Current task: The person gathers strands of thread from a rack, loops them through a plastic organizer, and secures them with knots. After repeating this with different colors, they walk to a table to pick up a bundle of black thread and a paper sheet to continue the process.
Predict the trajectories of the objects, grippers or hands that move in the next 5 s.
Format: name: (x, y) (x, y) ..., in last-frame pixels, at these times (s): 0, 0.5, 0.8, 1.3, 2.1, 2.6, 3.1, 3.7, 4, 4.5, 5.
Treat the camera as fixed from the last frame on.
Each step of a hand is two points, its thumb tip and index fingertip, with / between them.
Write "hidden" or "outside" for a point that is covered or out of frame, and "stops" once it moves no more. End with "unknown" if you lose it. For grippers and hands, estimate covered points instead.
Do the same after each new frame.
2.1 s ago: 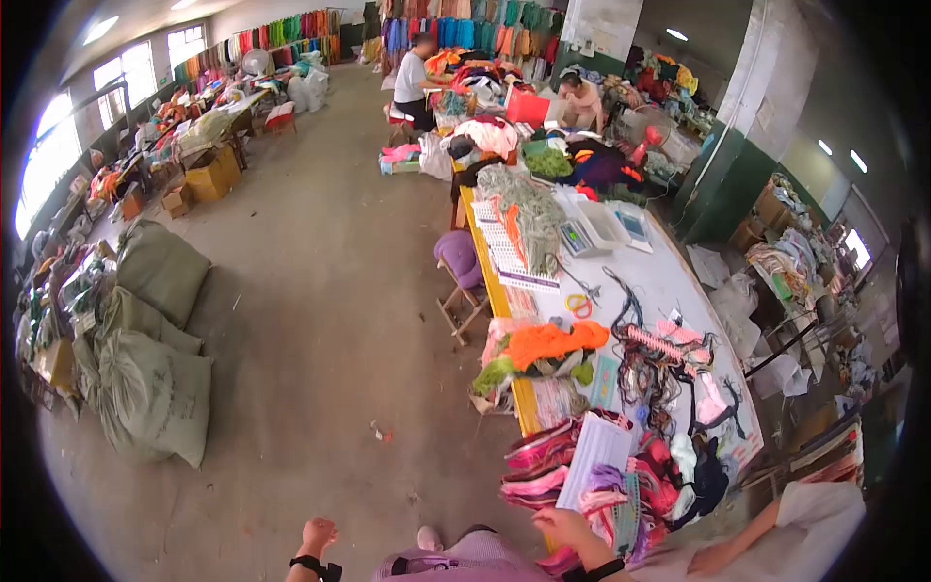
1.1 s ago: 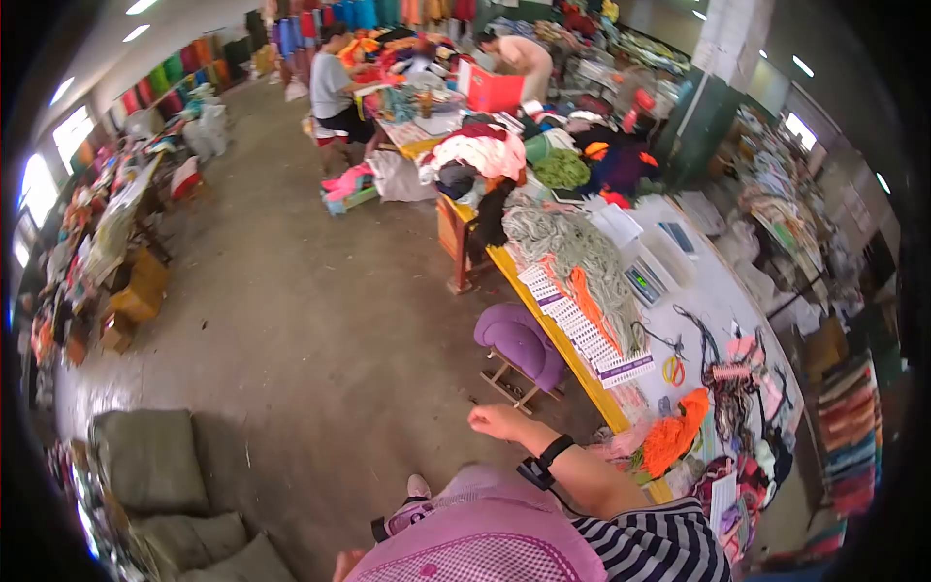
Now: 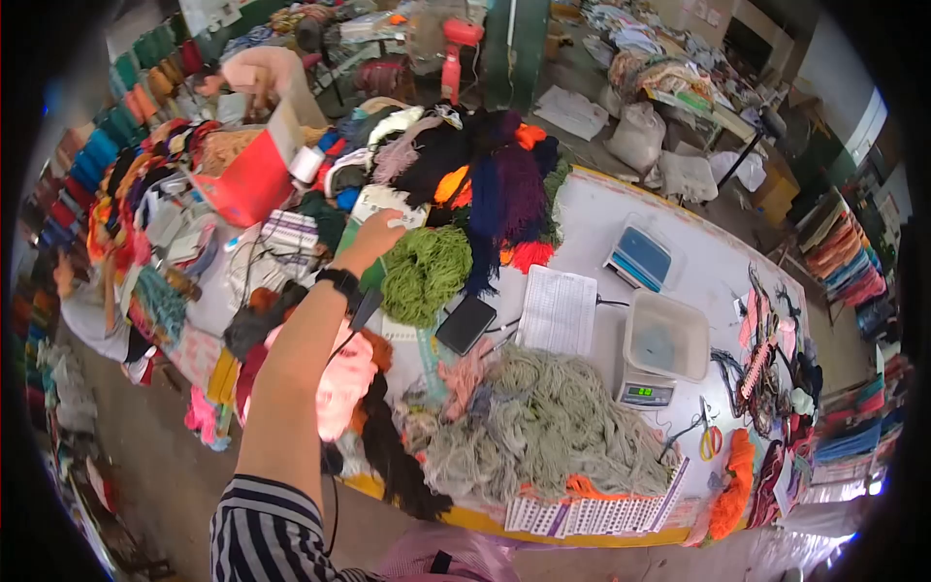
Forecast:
black thread bundle: (433, 160) (450, 138) (443, 109) outside hidden hidden hidden hidden hidden hidden hidden

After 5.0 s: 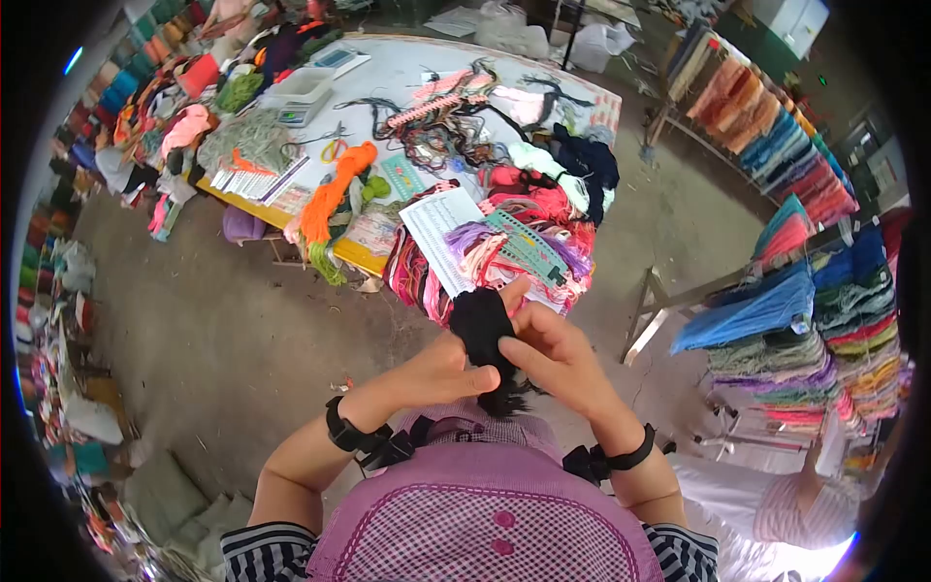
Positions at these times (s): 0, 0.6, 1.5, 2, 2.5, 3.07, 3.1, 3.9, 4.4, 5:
black thread bundle: (483, 332) (452, 384) (413, 339) (421, 344) (426, 351) (430, 358) (431, 358) (425, 358) (384, 381) (367, 400)
left hand: (503, 384)/(523, 318) (396, 347)/(480, 312) (452, 330)/(470, 316) (445, 321)/(449, 309) (400, 295)/(442, 284) (403, 300)/(436, 280) (404, 301)/(437, 280) (443, 327)/(457, 315) (342, 316)/(361, 326) (276, 419)/(281, 420)
right hand: (505, 351)/(510, 344) (462, 383)/(449, 383) (493, 325)/(477, 329) (478, 332)/(470, 327) (491, 308)/(471, 304) (488, 330)/(475, 321) (488, 329)/(475, 321) (482, 347)/(470, 330) (516, 325)/(512, 333) (714, 143)/(716, 146)

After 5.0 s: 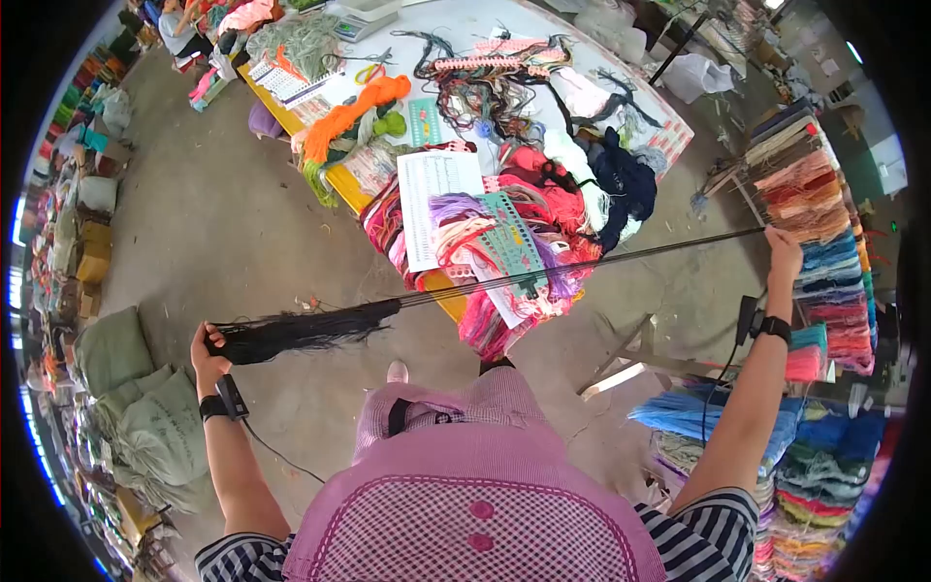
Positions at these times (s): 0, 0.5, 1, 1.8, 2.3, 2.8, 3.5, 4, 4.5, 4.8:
black thread bundle: (291, 333) (314, 308) (445, 294) (385, 299) (405, 291) (458, 298) (489, 281) (418, 308) (323, 347) (335, 319)
black thread strands: (626, 256) (662, 270) (664, 269) (668, 243) (652, 238) (665, 227) (545, 274) (600, 259) (694, 267) (675, 233)
left hand: (202, 320)/(205, 323) (260, 282)/(265, 301) (455, 299)/(450, 313) (370, 311)/(364, 314) (418, 315)/(400, 324) (477, 308)/(468, 314) (519, 291)/(516, 297) (401, 301)/(402, 311) (256, 350)/(264, 344) (354, 313)/(367, 305)
right hand: (768, 226)/(769, 231) (757, 199)/(754, 204) (734, 200)/(736, 210) (747, 187)/(753, 196) (759, 173)/(766, 183) (717, 167)/(717, 180) (526, 293)/(525, 293) (656, 245)/(646, 248) (772, 220)/(768, 215) (681, 205)/(688, 206)

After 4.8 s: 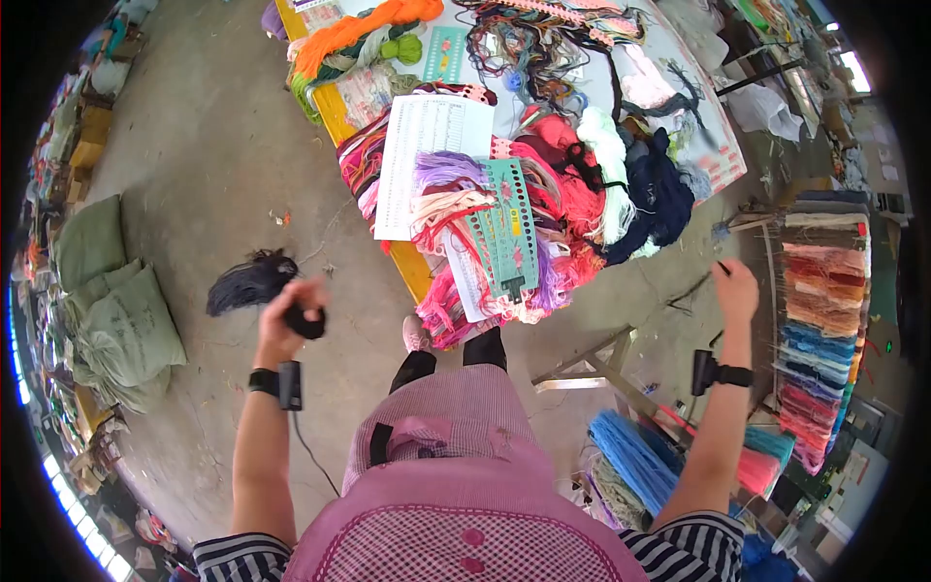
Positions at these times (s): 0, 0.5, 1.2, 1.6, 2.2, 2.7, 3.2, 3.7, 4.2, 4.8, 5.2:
black thread bundle: (265, 288) (423, 235) (410, 239) (411, 243) (364, 264) (261, 322) (263, 379) (245, 406) (244, 415) (246, 419) (238, 421)
black thread strands: (695, 288) (561, 234) (498, 238) (484, 233) (425, 241) (341, 243) (324, 329) hidden hidden hidden hidden
teal plastic thread organizer with threads: (508, 226) (504, 214) (499, 212) (500, 213) (501, 207) (468, 255) stops
left hand: (288, 283)/(306, 275) (474, 229)/(477, 228) (474, 237)/(473, 240) (434, 237)/(442, 234) (355, 250)/(353, 277) (227, 283)/(273, 256) (196, 320)/(277, 284) (246, 390)/(283, 388) (264, 430)/(280, 410) (273, 442)/(294, 405) (268, 437)/(283, 403)
right hand: (715, 265)/(722, 268) (489, 218)/(493, 216) (480, 246)/(486, 231) (478, 246)/(487, 226) (473, 245)/(472, 217) (396, 258)/(403, 245) (278, 384)/(283, 361) (338, 423)/(317, 412) (338, 435)/(332, 415) (331, 449)/(328, 435) (333, 451)/(323, 431)

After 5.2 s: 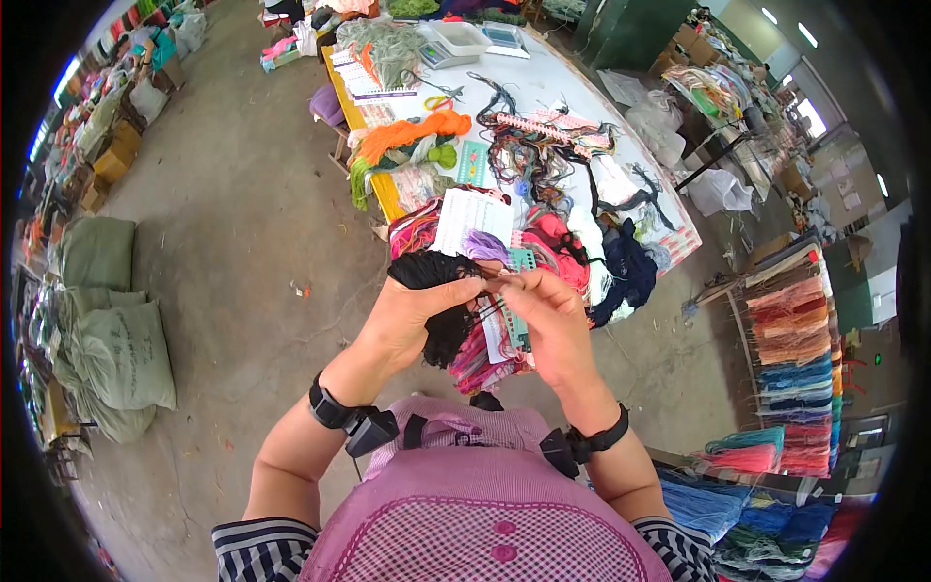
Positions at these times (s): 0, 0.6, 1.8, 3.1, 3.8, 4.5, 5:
black thread bundle: (439, 291) (440, 300) (382, 320) (469, 286) (471, 285) (468, 284) (455, 275)
black thread strands: hidden (493, 276) (591, 310) (556, 296) (525, 295) (518, 290) (491, 288)
left hand: (479, 281)/(487, 268) (453, 254)/(480, 256) (297, 279)/(301, 283) (504, 282)/(507, 288) (510, 289)/(509, 293) (490, 280)/(494, 282) (474, 280)/(467, 290)
right hand: (509, 294)/(504, 285) (519, 268)/(507, 274) (652, 277)/(649, 282) (513, 289)/(516, 283) (511, 294)/(518, 285) stops

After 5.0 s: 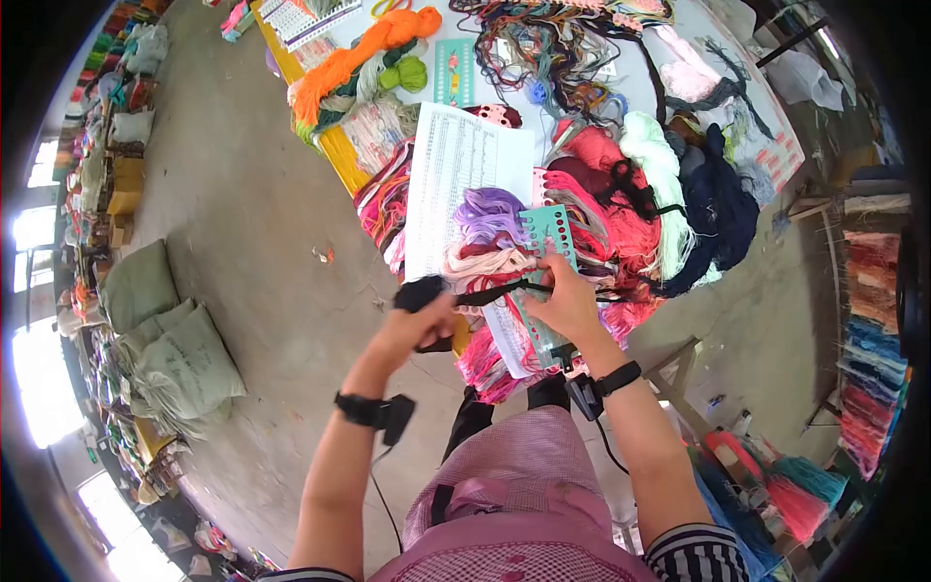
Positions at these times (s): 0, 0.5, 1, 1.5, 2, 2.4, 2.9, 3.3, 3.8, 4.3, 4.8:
black thread bundle: (420, 298) (341, 332) (316, 327) (292, 439) (310, 477) (331, 484) (344, 475) (343, 479) (347, 487) (332, 479) (329, 465)
black thread strands: (492, 294) (440, 304) (374, 292) (419, 341) stops
teal plastic thread organizer with threads: (545, 259) (541, 264) (544, 267) (516, 343) stops
left hand: (451, 301)/(445, 315) (337, 300)/(333, 332) (228, 301)/(246, 293) (302, 480)/(323, 371) (341, 500)/(377, 483) (379, 503)/(407, 489) (385, 486)/(410, 463) (376, 481)/(401, 463) (363, 483)/(400, 471) (343, 476)/(377, 470) (372, 475)/(366, 475)
right hand: (526, 300)/(543, 268) (514, 307)/(547, 249) (506, 299)/(536, 270) (319, 448)/(320, 434) (397, 510)/(388, 497) (428, 515)/(423, 504) (420, 505)/(418, 492) (433, 506)/(429, 499) (415, 505)/(405, 474) (410, 501)/(405, 484) (416, 499)/(410, 484)

